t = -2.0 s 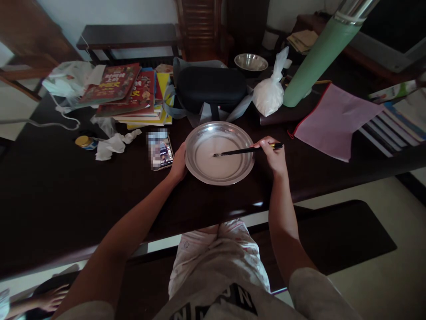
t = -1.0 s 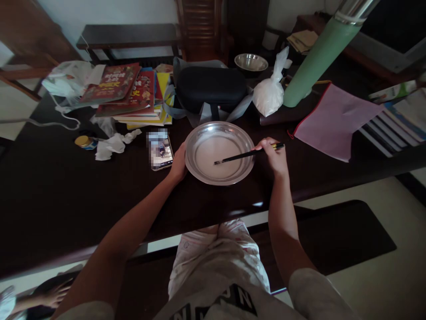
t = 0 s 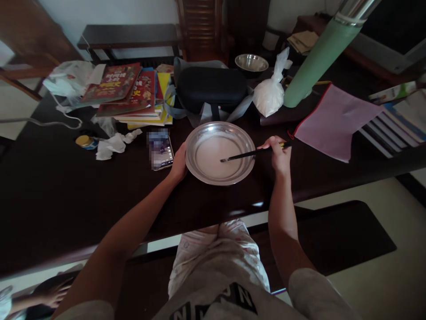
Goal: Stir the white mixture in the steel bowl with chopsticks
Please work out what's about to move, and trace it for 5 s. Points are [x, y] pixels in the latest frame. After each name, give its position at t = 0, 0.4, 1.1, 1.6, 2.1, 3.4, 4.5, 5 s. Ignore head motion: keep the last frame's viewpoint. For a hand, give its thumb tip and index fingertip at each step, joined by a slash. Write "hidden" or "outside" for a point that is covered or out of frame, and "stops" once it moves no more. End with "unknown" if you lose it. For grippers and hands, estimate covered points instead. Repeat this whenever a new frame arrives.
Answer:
pair of black chopsticks: [256, 152] [254, 153] [256, 152] [247, 154] [251, 149] [248, 154] [246, 152] [254, 149]
right hand: [269, 135]/[264, 149] [267, 137]/[262, 149] [268, 136]/[263, 148] [259, 141]/[256, 150] [264, 138]/[259, 148] [260, 141]/[257, 150] [261, 140]/[258, 149] [265, 137]/[260, 148]

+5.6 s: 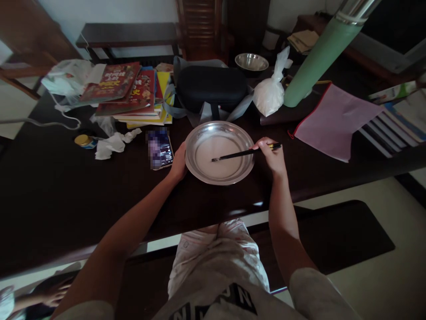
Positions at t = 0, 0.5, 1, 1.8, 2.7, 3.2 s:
pair of black chopsticks: [246, 153] [253, 149] [250, 153] [248, 150] [253, 152] [249, 149]

